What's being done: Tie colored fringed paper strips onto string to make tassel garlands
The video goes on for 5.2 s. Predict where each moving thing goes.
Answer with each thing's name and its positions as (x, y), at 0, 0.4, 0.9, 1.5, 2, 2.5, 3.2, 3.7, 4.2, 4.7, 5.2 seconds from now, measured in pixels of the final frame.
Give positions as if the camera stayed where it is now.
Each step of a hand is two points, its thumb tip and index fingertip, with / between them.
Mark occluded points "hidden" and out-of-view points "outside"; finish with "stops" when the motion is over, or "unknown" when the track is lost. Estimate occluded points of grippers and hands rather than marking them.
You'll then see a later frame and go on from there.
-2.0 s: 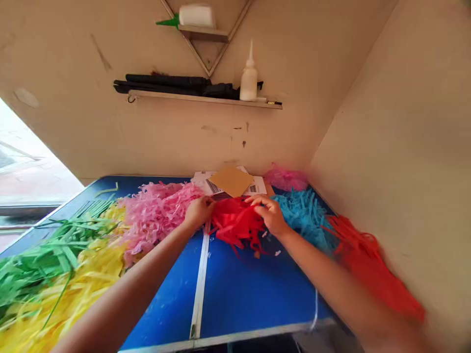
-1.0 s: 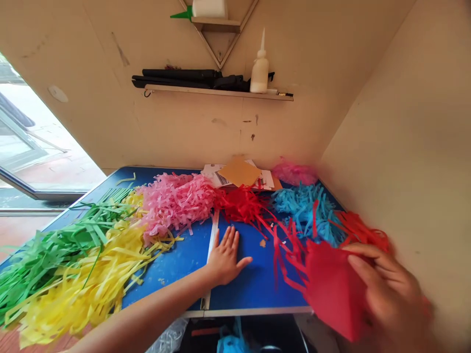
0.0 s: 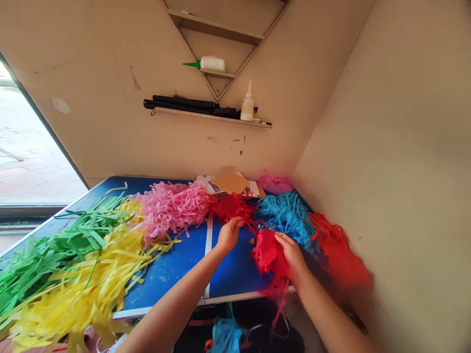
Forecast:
red fringed paper sheet: (268, 255) (272, 265) (255, 272) (158, 279) (231, 277) (225, 275) (231, 267) (231, 266) (236, 264) (232, 261) (231, 261)
left hand: (241, 224)/(245, 219) (253, 226)/(259, 218) (235, 266)/(251, 254) (138, 308)/(159, 271) (223, 290)/(234, 276) (209, 293)/(219, 272) (222, 263)/(217, 270) (221, 262)/(218, 262) (221, 272)/(227, 268) (221, 264)/(223, 266) (220, 258)/(215, 266)
right hand: (276, 235)/(275, 236) (279, 249)/(278, 248) (261, 249)/(260, 245) (132, 351)/(129, 308) (284, 255)/(287, 248) (246, 279)/(236, 279) (243, 261)/(244, 265) (245, 259)/(245, 258) (253, 273)/(244, 265) (244, 264)/(245, 263) (243, 256)/(248, 260)

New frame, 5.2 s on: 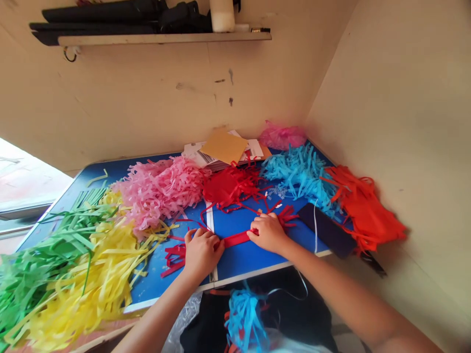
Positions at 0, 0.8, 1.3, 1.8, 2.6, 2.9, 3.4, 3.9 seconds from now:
left hand: (223, 239)/(219, 247) (223, 245)/(226, 249) (223, 244)/(221, 250) (228, 246)/(234, 245) (224, 242)/(223, 246) (223, 242)/(235, 240) (222, 239)/(228, 239) (221, 244)/(224, 245)
right hand: (249, 230)/(255, 234) (247, 238)/(250, 240) (251, 233)/(255, 234) (246, 235)/(247, 238) (246, 232)/(249, 236) (247, 233)/(248, 236) (239, 240)/(241, 238) (239, 242)/(239, 241)

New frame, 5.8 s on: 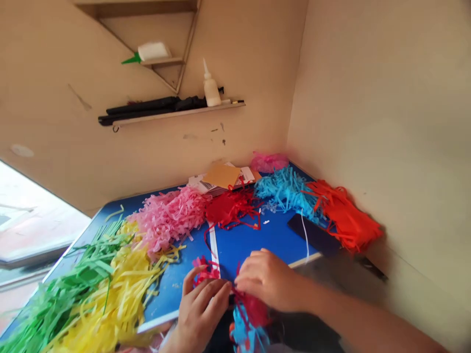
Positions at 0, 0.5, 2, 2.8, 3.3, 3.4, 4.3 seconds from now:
red fringed paper sheet: (239, 297) (253, 330) (242, 333) (242, 351) (248, 350) (246, 349) (239, 349)
left hand: (226, 288)/(234, 283) (244, 309)/(248, 305) (238, 307)/(242, 307) (236, 290)/(239, 289) (240, 293)/(244, 295) (241, 296)/(245, 298) (239, 305)/(242, 308)
right hand: (235, 284)/(238, 290) (246, 307)/(248, 301) (249, 264)/(248, 264) (240, 293)/(240, 289) (244, 293)/(245, 287) (245, 292)/(245, 291) (242, 306)/(246, 299)

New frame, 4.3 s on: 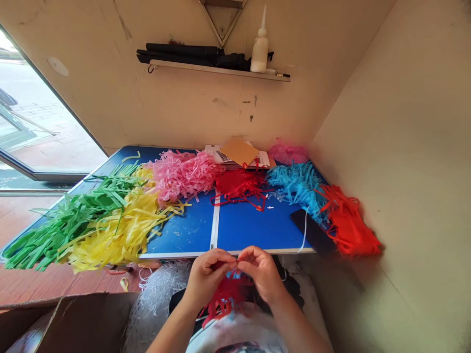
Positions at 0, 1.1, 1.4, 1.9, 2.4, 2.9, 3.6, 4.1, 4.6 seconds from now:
red fringed paper sheet: (227, 294) (236, 286) (249, 283) (262, 281) (263, 293) (253, 295) (218, 297) (210, 309) (203, 318)
white string: (305, 230) (305, 230) (305, 230) (305, 230) (306, 241) (312, 243) (237, 261) (235, 265) hidden
left hand: (234, 263)/(236, 266) (233, 269)/(239, 271) (234, 269)/(241, 272) (238, 268)/(237, 272) (240, 271)/(238, 266) (234, 263)/(230, 259) (228, 264)/(227, 260) (233, 272)/(229, 271) (241, 277)/(247, 279)
right hand: (236, 264)/(240, 261) (243, 265)/(240, 270) (244, 267)/(242, 271) (241, 268)/(239, 271) (309, 207)/(308, 209) (319, 205)/(315, 206) (234, 263)/(238, 274) (229, 267)/(230, 264) unknown

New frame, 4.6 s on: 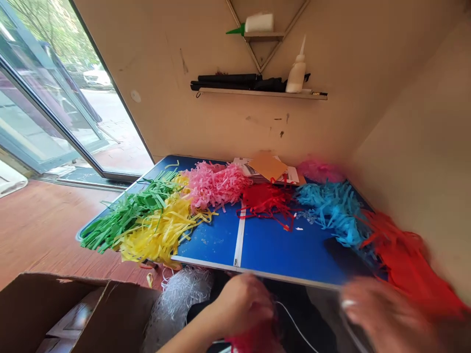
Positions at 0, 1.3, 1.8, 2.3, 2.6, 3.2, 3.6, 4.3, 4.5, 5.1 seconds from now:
white string: hidden hidden (285, 300) (267, 253) (263, 260) (278, 274) (267, 268) (255, 276) (253, 279) (278, 311)
pink paper tassel: hidden (224, 188) (252, 199) (245, 280) (245, 286) (247, 283) (237, 291) (238, 313) (236, 311) (252, 289)
left hand: (269, 298)/(275, 302) (235, 195)/(230, 197) (237, 227)/(235, 231) (262, 251)/(260, 253) (260, 258)/(261, 257) (252, 260)/(253, 261) (249, 262)/(249, 265) (252, 265)/(250, 271) (254, 280)/(255, 283) (257, 288)/(261, 284)

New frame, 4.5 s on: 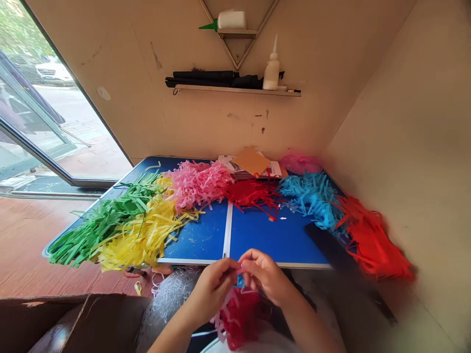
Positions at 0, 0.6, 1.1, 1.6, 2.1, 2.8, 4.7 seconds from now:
white string: (241, 272) (266, 297) (310, 259) (301, 250) (294, 242) stops
pink paper tassel: (228, 306) (243, 283) (248, 300) (235, 293) stops
left hand: (242, 272)/(244, 275) (245, 280)/(249, 276) (252, 285)/(262, 287) (192, 228)/(197, 226) (174, 216)/(173, 220) (165, 213)/(161, 220) (120, 184)/(127, 187)
right hand: (244, 262)/(240, 262) (250, 269)/(249, 273) (311, 253)/(304, 260) unknown

